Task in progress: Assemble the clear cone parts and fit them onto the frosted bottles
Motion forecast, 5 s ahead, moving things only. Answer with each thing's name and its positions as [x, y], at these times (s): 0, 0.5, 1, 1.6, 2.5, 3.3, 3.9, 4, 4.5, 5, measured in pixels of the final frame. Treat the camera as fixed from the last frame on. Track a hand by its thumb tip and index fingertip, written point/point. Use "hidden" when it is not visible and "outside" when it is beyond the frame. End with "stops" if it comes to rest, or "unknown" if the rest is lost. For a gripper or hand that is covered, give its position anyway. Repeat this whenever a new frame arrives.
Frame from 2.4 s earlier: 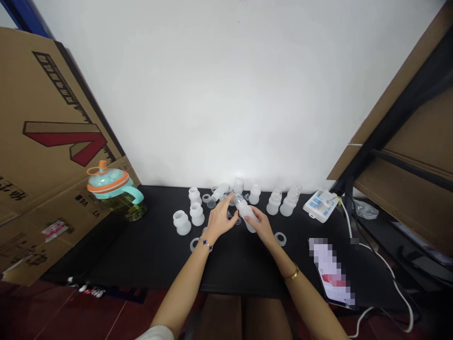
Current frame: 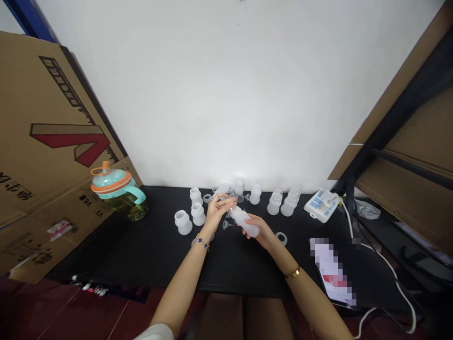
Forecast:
frosted bottle with clear cap: [243, 220] [244, 221] [247, 219] [248, 216] [250, 229] [249, 228] [251, 228] [251, 228] [257, 227] [252, 219]
left hand: [233, 202]/[227, 198] [233, 204]/[227, 199] [233, 202]/[231, 197] [237, 211]/[237, 194] [242, 220]/[244, 203] [244, 218]/[247, 206] [245, 219]/[248, 207] [245, 219]/[248, 207] [243, 217]/[245, 201] [253, 226]/[247, 201]
right hand: [244, 220]/[238, 216] [246, 218]/[239, 216] [249, 213]/[240, 219] [251, 211]/[242, 213] [252, 213]/[248, 203] [252, 213]/[246, 208] [252, 212]/[247, 211] [252, 213]/[247, 210] [252, 211]/[245, 204] [251, 213]/[253, 199]

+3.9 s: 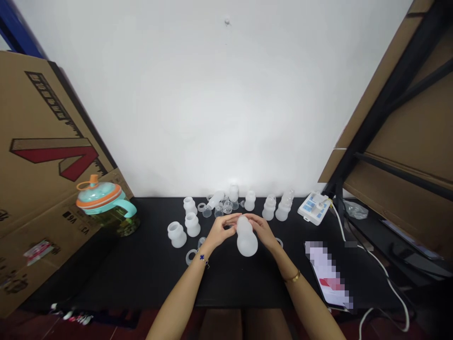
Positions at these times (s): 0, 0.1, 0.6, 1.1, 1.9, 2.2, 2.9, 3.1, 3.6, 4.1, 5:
frosted bottle with clear cap: [246, 236] [246, 236] [252, 235] [247, 226] [238, 229] [238, 230] [239, 231] [239, 231] [238, 228] [240, 221] [244, 225]
left hand: [240, 227]/[243, 215] [240, 227]/[243, 215] [239, 225]/[239, 209] [249, 233]/[242, 208] [245, 229]/[243, 210] [246, 233]/[245, 211] [245, 235]/[246, 211] [244, 235]/[246, 212] [247, 232]/[244, 211] [242, 227]/[243, 211] [244, 229]/[246, 218]
right hand: [247, 220]/[242, 218] [247, 220]/[242, 218] [246, 218]/[239, 212] [246, 220]/[247, 206] [244, 224]/[245, 207] [245, 226]/[245, 210] [245, 228]/[246, 213] [245, 228]/[246, 214] [247, 225]/[248, 209] [246, 223]/[251, 204] [249, 223]/[253, 210]

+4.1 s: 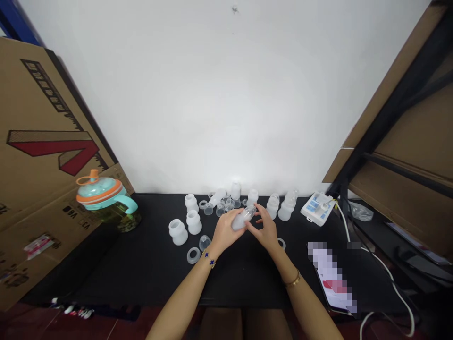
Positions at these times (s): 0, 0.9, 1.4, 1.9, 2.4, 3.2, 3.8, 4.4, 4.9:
frosted bottle with clear cap: [242, 219] [246, 223] [241, 227] [242, 230] [239, 231] [239, 234] [236, 230] [235, 231] [240, 232]
left hand: [244, 225]/[245, 210] [246, 228]/[249, 217] [245, 220]/[245, 214] [248, 226]/[248, 220] [243, 220]/[247, 221] [245, 219]/[248, 230] [240, 216]/[246, 224] [239, 216]/[245, 223] [247, 221]/[246, 225]
right hand: [248, 221]/[254, 203] [251, 222]/[256, 209] [249, 220]/[253, 204] [251, 221]/[256, 208] [249, 222]/[253, 206] [247, 223]/[250, 212] [240, 233]/[248, 206] [235, 238]/[248, 206] [254, 215]/[249, 206]

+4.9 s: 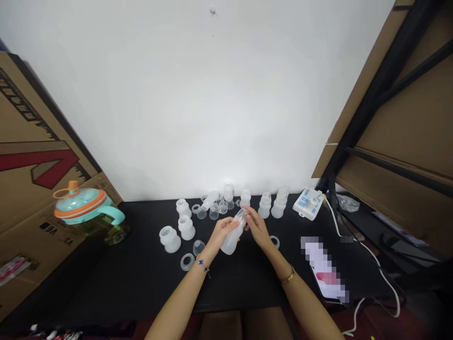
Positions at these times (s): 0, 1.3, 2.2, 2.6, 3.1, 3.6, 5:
frosted bottle with clear cap: [234, 233] [265, 215] [275, 214] stops
left hand: [240, 222]/[240, 226] [243, 227]/[239, 222] [241, 228]/[241, 227] [241, 227]/[241, 227] [232, 220]/[232, 216] [228, 218]/[229, 215] [221, 219]/[220, 215]
right hand: [247, 215]/[242, 207] [266, 205]/[268, 200] [276, 203]/[279, 200] [277, 202]/[280, 197] [275, 203]/[278, 199] [274, 202]/[277, 198] [248, 222]/[246, 222]

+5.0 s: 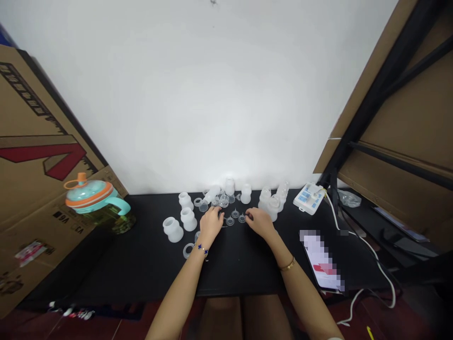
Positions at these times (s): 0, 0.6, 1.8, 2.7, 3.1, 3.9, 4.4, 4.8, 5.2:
frosted collar ring: hidden [271, 237] [237, 215] [228, 208] [226, 209] [230, 210] stops
left hand: [222, 213]/[221, 209] [224, 210]/[225, 209] [236, 221]/[241, 206] [227, 212]/[233, 202] [226, 212]/[230, 200] [234, 213]/[231, 211] [233, 213]/[232, 213] [234, 213]/[233, 207] [234, 213]/[232, 203]
right hand: [248, 216]/[246, 216] [265, 223]/[265, 223] [247, 219]/[240, 207] [249, 216]/[245, 208] [243, 218]/[242, 215] [243, 215]/[242, 216] [243, 209]/[244, 212] stops

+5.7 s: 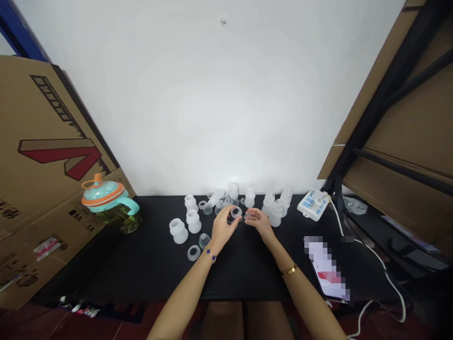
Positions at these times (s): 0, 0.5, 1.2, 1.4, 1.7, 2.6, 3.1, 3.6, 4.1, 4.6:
right hand: [245, 220]/[248, 211] [245, 214]/[243, 210] [246, 212]/[243, 207] [246, 213]/[245, 207] [246, 212]/[245, 210] [246, 211]/[247, 214] [247, 213]/[246, 213] stops

